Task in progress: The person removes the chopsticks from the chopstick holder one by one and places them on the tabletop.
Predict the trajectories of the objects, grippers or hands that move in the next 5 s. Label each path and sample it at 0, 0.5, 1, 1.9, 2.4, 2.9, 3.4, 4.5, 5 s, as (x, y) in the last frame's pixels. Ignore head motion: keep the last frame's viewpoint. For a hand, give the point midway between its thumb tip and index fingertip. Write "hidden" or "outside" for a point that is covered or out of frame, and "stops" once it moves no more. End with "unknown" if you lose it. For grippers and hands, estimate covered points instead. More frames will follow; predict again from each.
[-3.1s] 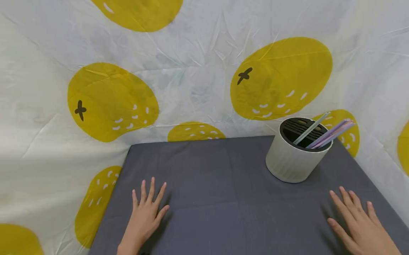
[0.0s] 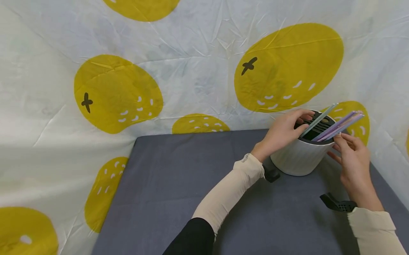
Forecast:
pale green chopstick: (316, 121) (315, 121) (310, 114) (289, 103) (270, 143) (260, 165) (259, 175) (257, 180) (257, 185)
left hand: (317, 120) (317, 126) (317, 118) (303, 97) (282, 130) (270, 152) (266, 165) (262, 168) (268, 149)

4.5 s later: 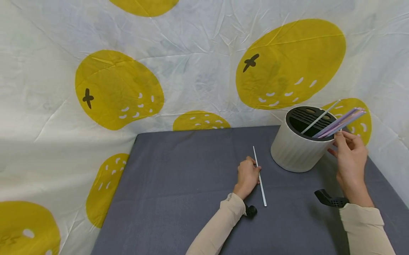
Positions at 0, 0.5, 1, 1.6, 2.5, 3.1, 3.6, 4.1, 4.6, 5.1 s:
pale green chopstick: (319, 118) (319, 118) (319, 118) (320, 118) (324, 109) (335, 109) (279, 123) (255, 157) (253, 173) (253, 176)
left hand: (263, 165) (269, 146) (295, 122) (322, 119) (330, 109) (337, 113) (287, 126) (259, 140) (255, 158) (256, 162)

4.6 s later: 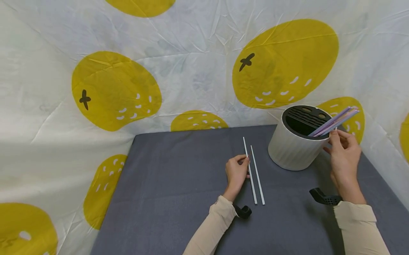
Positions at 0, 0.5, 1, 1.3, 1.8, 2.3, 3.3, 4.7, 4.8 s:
purple chopstick: hidden hidden hidden hidden hidden hidden (326, 114) (314, 90) (310, 85)
left hand: (253, 157) (253, 161) (252, 162) (253, 162) (275, 145) (311, 133) (327, 123) (324, 99) (321, 94)

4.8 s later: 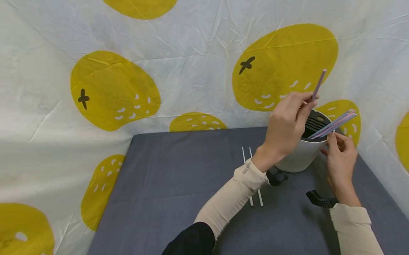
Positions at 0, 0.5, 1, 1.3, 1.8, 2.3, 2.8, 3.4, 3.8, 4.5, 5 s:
purple chopstick: (313, 101) (279, 102) (253, 127) (247, 143) (244, 156) (238, 168) (238, 172) (243, 182) stops
left hand: (322, 101) (291, 97) (265, 117) (259, 129) (250, 147) (244, 159) (242, 161) (242, 161) (256, 149) (312, 134) (327, 130)

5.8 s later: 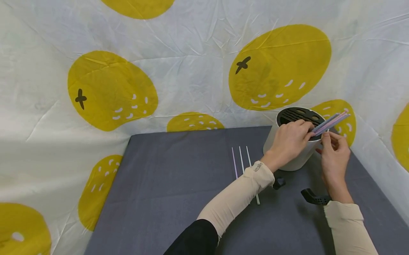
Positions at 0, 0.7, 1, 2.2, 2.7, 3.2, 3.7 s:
light blue chopstick: (320, 126) (308, 120) (310, 117) (267, 138) (242, 155) (231, 168) (229, 174)
left hand: (319, 133) (317, 120) (320, 117) (272, 128) (245, 144) (235, 158) (233, 163)

